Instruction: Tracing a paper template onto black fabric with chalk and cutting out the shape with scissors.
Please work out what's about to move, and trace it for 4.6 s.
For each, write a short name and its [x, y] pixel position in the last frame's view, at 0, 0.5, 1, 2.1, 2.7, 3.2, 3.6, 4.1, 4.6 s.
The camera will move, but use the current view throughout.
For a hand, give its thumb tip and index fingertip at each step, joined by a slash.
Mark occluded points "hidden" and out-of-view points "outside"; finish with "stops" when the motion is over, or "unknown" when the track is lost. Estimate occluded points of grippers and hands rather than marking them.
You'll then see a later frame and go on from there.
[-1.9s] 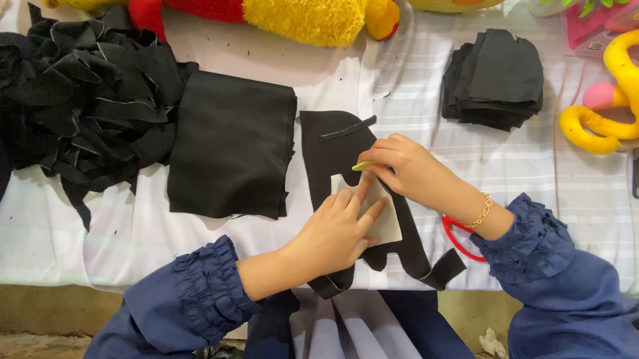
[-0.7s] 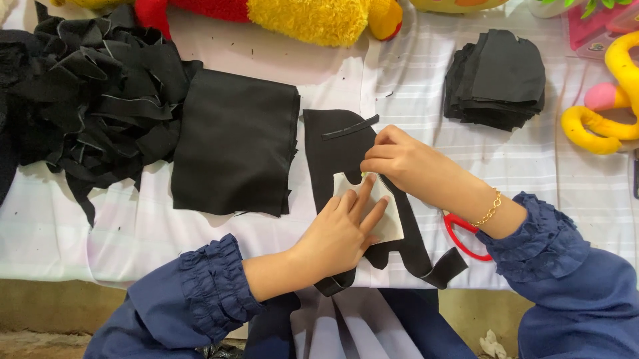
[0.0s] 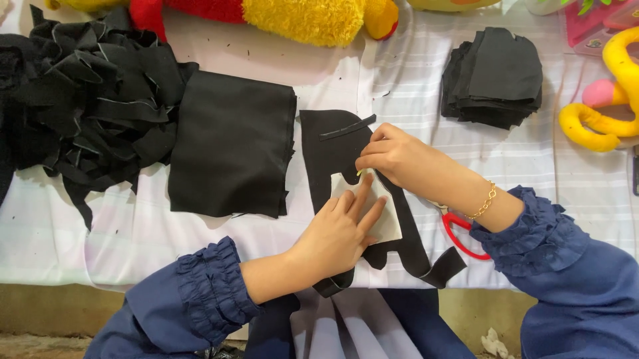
yellow tailor's chalk: [361, 173] [357, 189] [376, 170] [351, 165] [345, 163] [339, 161] [327, 170] [334, 167] [335, 173]
left hand: [375, 238]/[383, 199] [375, 237]/[388, 199] [375, 241]/[381, 204] [375, 242]/[349, 190] [371, 241]/[348, 193] [375, 238]/[349, 192] [375, 239]/[350, 190] [374, 238]/[349, 189] [375, 240]/[356, 197]
right hand: [370, 163]/[362, 168] [363, 186]/[358, 191] [378, 175]/[376, 172] [348, 165]/[350, 164] [354, 184]/[348, 178] [345, 165]/[345, 158] [332, 173]/[330, 166] [340, 172]/[335, 166] [352, 166]/[334, 174]

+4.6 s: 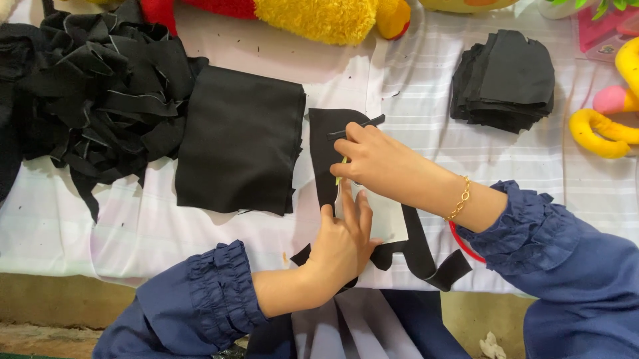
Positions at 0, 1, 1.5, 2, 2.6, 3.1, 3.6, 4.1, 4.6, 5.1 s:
yellow tailor's chalk: [341, 172] [352, 159] [360, 159] [406, 180] [408, 188] [415, 215] [416, 214] [424, 212] [409, 235] [408, 234]
left hand: [380, 241]/[362, 197] [380, 236]/[364, 194] [379, 237]/[367, 194] [386, 238]/[392, 195] [387, 242]/[394, 198] [387, 242]/[392, 201] [388, 241]/[392, 201] [389, 241]/[393, 201] [370, 228]/[391, 203] [346, 244]/[378, 203]
right hand: [359, 166]/[341, 173] [349, 158]/[357, 168] [359, 160]/[362, 166] [406, 175]/[426, 197] [404, 190]/[411, 199] [411, 217]/[425, 233] [411, 214]/[424, 231] [424, 215]/[433, 225] [408, 236]/[413, 241] [409, 238]/[415, 240]

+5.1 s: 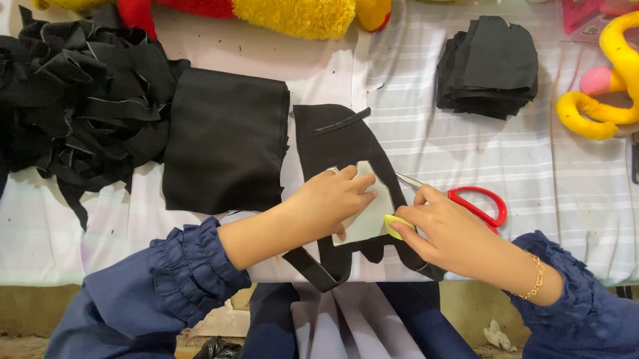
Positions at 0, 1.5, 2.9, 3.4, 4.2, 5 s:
yellow tailor's chalk: [397, 226] [377, 238] [386, 238] [417, 216] [415, 223] [402, 234]
left hand: [338, 239]/[367, 196] [333, 239]/[376, 202] [330, 226]/[383, 204] [332, 227]/[384, 205] [331, 226]/[383, 205] [337, 239]/[353, 233]
right hand: [398, 230]/[405, 232] [390, 245]/[388, 238] [403, 246]/[403, 238] [418, 219]/[424, 227] [416, 224]/[421, 236] [401, 236]/[388, 231]

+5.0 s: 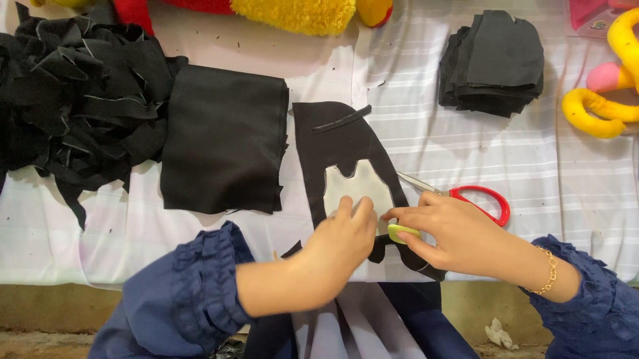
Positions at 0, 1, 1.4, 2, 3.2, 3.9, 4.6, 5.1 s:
yellow tailor's chalk: [402, 233] [329, 188] [327, 194] hidden [388, 117] hidden hidden hidden
irregular black fabric piece: [345, 152] [345, 152] [345, 152] [345, 152] [345, 152] [360, 190] [348, 188] [354, 200]
left hand: [337, 238]/[353, 232] [380, 244]/[370, 226] [380, 244]/[369, 217] [371, 255]/[375, 254] [392, 260]/[373, 210] [341, 215]/[311, 200] [314, 196]/[314, 204] [367, 238]/[383, 222]
right hand: [401, 236]/[388, 230] [363, 171]/[336, 188] [358, 179]/[338, 194] [349, 221]/[345, 229] [366, 158]/[376, 142] [411, 98]/[421, 72] [388, 150]/[390, 122] [476, 226]/[455, 190]

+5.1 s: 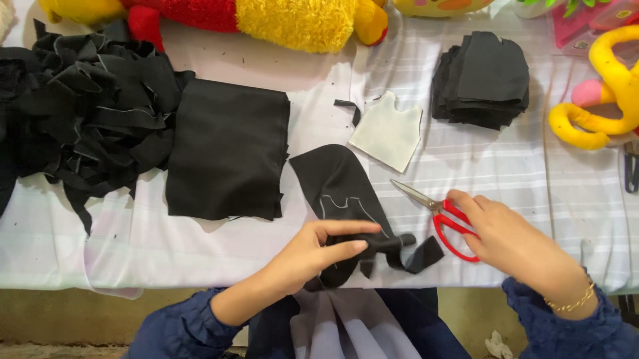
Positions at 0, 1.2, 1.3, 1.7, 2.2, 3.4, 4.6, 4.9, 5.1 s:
irregular black fabric piece: [351, 207] [363, 169] [363, 170] [370, 154] [327, 131] [345, 138] [339, 133] [343, 137] [344, 137]
red-handled scissors: [442, 208] [427, 163] [430, 160] [440, 153] [395, 188] [392, 186] [394, 184] [397, 182] [401, 181]
left hand: [364, 244]/[379, 230] [382, 157]/[385, 129] [378, 160]/[381, 133] [383, 162]/[384, 126] [356, 129]/[344, 94] [365, 153]/[347, 111] [360, 140]/[350, 90] [373, 155]/[360, 101] [372, 156]/[358, 103]
right hand: [470, 235]/[450, 200] [398, 180]/[409, 155] [400, 178]/[411, 153] [406, 161]/[419, 141] [389, 190]/[363, 205] [385, 201]/[351, 196] [393, 209]/[357, 204] [394, 206]/[361, 205] [401, 204]/[360, 205]

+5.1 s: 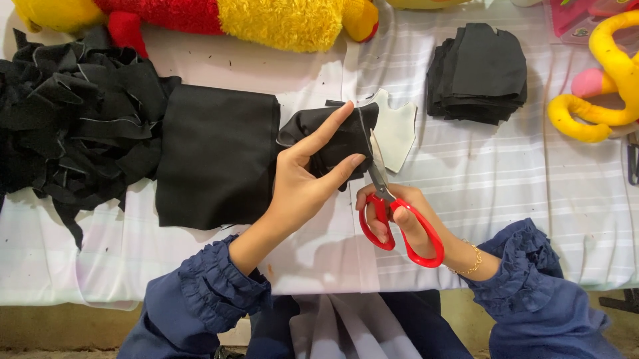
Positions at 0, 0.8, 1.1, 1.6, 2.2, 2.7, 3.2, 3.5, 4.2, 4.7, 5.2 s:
irregular black fabric piece: [332, 142] [332, 142] [332, 142] [333, 143] [348, 149] [347, 150] [348, 150] [341, 148] [362, 160] stops
red-handled scissors: [385, 195] [385, 195] [386, 194] [386, 196] [393, 195] [393, 193] [392, 193] [390, 195] [401, 190] [401, 187] [409, 190]
left hand: [362, 161]/[345, 106] [360, 159]/[344, 104] [362, 160]/[344, 103] [356, 152]/[347, 106] [367, 166]/[349, 109] [366, 168]/[349, 114] [366, 169]/[349, 112] [363, 170]/[345, 118] [378, 190]/[368, 127] [377, 191]/[367, 129] [374, 185]/[362, 119]
right hand: [393, 211]/[353, 209] [388, 198]/[363, 210] [385, 194]/[366, 209] [400, 210]/[353, 208] [402, 206]/[372, 231] [399, 193]/[381, 229] [394, 189]/[386, 229] [403, 203]/[373, 241] [407, 201]/[376, 223] [409, 200]/[377, 222] [414, 190]/[383, 211]

